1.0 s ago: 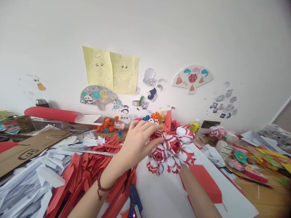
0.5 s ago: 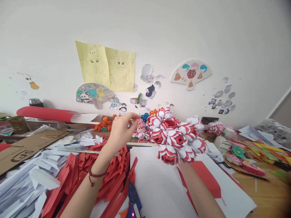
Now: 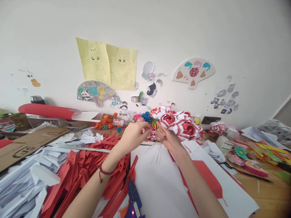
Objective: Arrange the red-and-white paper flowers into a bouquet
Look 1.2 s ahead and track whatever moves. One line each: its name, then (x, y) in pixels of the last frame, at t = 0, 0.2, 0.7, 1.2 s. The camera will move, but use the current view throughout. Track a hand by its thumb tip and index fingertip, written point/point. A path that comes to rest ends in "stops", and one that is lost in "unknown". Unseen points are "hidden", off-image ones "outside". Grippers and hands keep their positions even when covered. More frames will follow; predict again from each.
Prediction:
bunch of red-and-white paper flowers: hidden (178, 123) (182, 123) (190, 123)
left hand: (150, 129)/(152, 130) (156, 131)/(155, 133) (169, 142)/(165, 149) (171, 138)/(164, 149)

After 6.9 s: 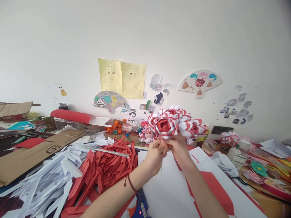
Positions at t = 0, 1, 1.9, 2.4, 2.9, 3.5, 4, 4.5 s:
bunch of red-and-white paper flowers: (176, 125) (171, 128) (159, 125) (157, 124) (153, 123) (152, 122) (152, 122) (157, 127)
left hand: (170, 141)/(166, 150) (169, 138)/(168, 134) (164, 134)/(161, 141) (161, 132)/(162, 139) unknown
right hand: (162, 137)/(165, 139) (164, 143)/(164, 132) (155, 142)/(157, 143) (154, 141)/(157, 144) (152, 138)/(154, 142) (152, 136)/(154, 142) (152, 136)/(153, 142) (151, 140)/(155, 144)

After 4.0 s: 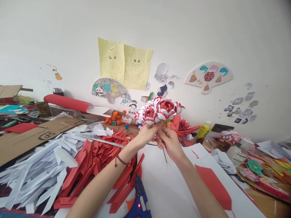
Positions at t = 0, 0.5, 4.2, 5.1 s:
bunch of red-and-white paper flowers: (159, 113) (163, 119) (184, 122) (182, 114)
left hand: (165, 122)/(166, 127) (164, 131)/(159, 137) (176, 135)/(170, 140) (174, 132)/(173, 142)
right hand: (158, 128)/(158, 135) (155, 133)/(159, 137) (168, 125)/(165, 127) (170, 129)/(167, 130)

